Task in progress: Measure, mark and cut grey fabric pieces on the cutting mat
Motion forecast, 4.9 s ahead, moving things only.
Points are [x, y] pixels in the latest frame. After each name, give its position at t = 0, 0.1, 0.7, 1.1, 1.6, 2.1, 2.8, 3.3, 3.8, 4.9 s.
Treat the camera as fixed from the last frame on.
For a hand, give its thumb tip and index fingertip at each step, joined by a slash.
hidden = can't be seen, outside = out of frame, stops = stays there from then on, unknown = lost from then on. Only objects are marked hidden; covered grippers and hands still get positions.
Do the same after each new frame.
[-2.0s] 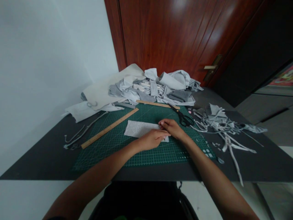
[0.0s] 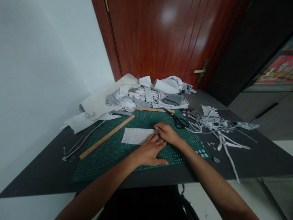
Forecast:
wooden ruler: [108, 136] [108, 136] [108, 136] [108, 136] [108, 136] [109, 136] [110, 134] [133, 134] [135, 140] [150, 141]
light grey rectangular fabric piece: [143, 136] [143, 136] [143, 136] [143, 136] [142, 137] [142, 139] [140, 139] stops
left hand: [169, 167]/[168, 142] [169, 167]/[168, 141] [169, 165]/[171, 144] [169, 165]/[172, 146] [156, 145]/[159, 141] [120, 129]/[119, 129] [120, 127]/[120, 126] [137, 131]/[143, 129] [145, 139]/[148, 139] [124, 137]/[129, 133]
right hand: [157, 127]/[154, 129] [161, 124]/[158, 125] [173, 119]/[175, 115] [153, 131]/[153, 134] [153, 137]/[156, 138] [155, 143]/[154, 145] [157, 144]/[156, 143] [159, 146]/[157, 143] [159, 135]/[159, 136] [155, 141]/[154, 142]

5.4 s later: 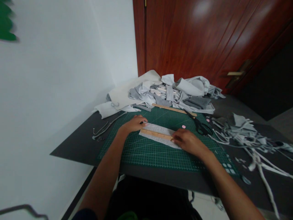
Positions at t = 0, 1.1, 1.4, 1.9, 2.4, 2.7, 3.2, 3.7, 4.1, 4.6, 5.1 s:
left hand: [144, 125]/[147, 124] [145, 128]/[140, 128] [146, 127]/[140, 127] [145, 128]/[138, 130] [145, 127]/[140, 129] [145, 128]/[141, 128] [140, 131]/[141, 128] [137, 130]/[137, 128] [140, 119]/[140, 114] [155, 135]/[159, 135] [151, 134]/[154, 135]
right hand: [173, 140]/[173, 141] [171, 139]/[171, 140] [171, 139]/[171, 140] [171, 139]/[171, 141] [172, 140]/[173, 141] [172, 140]/[173, 141] [172, 140]/[173, 141] [169, 139]/[170, 140] [168, 139]/[170, 140] [169, 142]/[169, 140] [178, 146]/[173, 138]

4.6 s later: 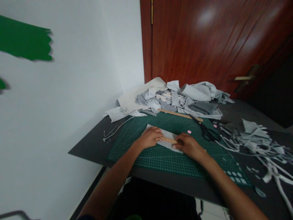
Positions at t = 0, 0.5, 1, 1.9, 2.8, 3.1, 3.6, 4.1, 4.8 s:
wooden ruler: [174, 142] [174, 142] [170, 141] [170, 141] [167, 148] [166, 147] [166, 149] [165, 148] [165, 146]
light grey rectangular fabric piece: [166, 137] [166, 137] [166, 139] [163, 139] [162, 147] stops
left hand: [160, 139]/[164, 139] [157, 138]/[159, 138] [169, 150]/[174, 144] [177, 145]/[177, 136] [174, 153]/[169, 139] [159, 147]/[153, 134] [171, 161]/[164, 146] [170, 164]/[160, 142] [166, 157]/[159, 143]
right hand: [174, 146]/[175, 144] [183, 150]/[179, 143] [186, 154]/[179, 142] [184, 141]/[181, 143] [172, 142]/[173, 143] [171, 150]/[172, 146] [171, 150]/[172, 150] [173, 148]/[174, 149] [173, 147]/[174, 148]

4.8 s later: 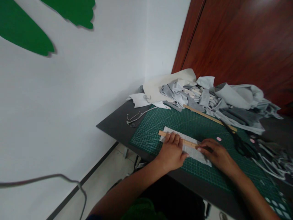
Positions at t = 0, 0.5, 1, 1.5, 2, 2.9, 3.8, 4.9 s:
left hand: [190, 155]/[182, 139] [197, 166]/[185, 138] [196, 165]/[186, 140] [196, 166]/[187, 141] [198, 168]/[186, 140] unknown

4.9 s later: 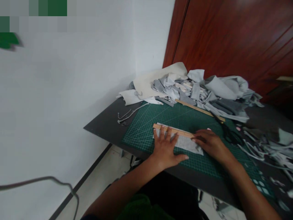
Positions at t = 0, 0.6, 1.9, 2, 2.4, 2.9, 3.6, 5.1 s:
wooden ruler: [183, 133] [182, 132] [184, 131] [184, 131] [183, 131] [178, 130] [174, 130] [173, 129]
left hand: [188, 159]/[177, 134] [185, 154]/[178, 134] [184, 151]/[177, 134] [185, 145]/[177, 135] [185, 139]/[179, 127] [179, 136]/[171, 127] [188, 147]/[192, 140] [201, 150]/[191, 141]
right hand: [193, 139]/[193, 137] [201, 144]/[199, 136] [195, 142]/[199, 135] [196, 143]/[199, 135] [199, 145]/[200, 135] [201, 147]/[201, 135] [200, 147]/[201, 135] [198, 138]/[198, 138]

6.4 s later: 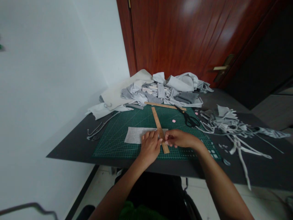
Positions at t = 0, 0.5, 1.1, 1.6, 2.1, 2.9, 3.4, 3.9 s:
pink tailor's chalk: [174, 121] [174, 121] [174, 121] [174, 121] [173, 121] [169, 126] [167, 129] [166, 133]
left hand: [160, 139]/[160, 133] [157, 136]/[160, 136] [160, 137]/[159, 128] [161, 138]/[160, 128] [165, 142]/[163, 131] [167, 145]/[164, 130] stops
right hand: [166, 142]/[167, 142] [162, 136]/[155, 133] [161, 143]/[158, 127] [161, 149]/[158, 127] [169, 123]/[169, 116] [167, 125]/[168, 126] [165, 129]/[166, 130] [166, 135]/[166, 135]

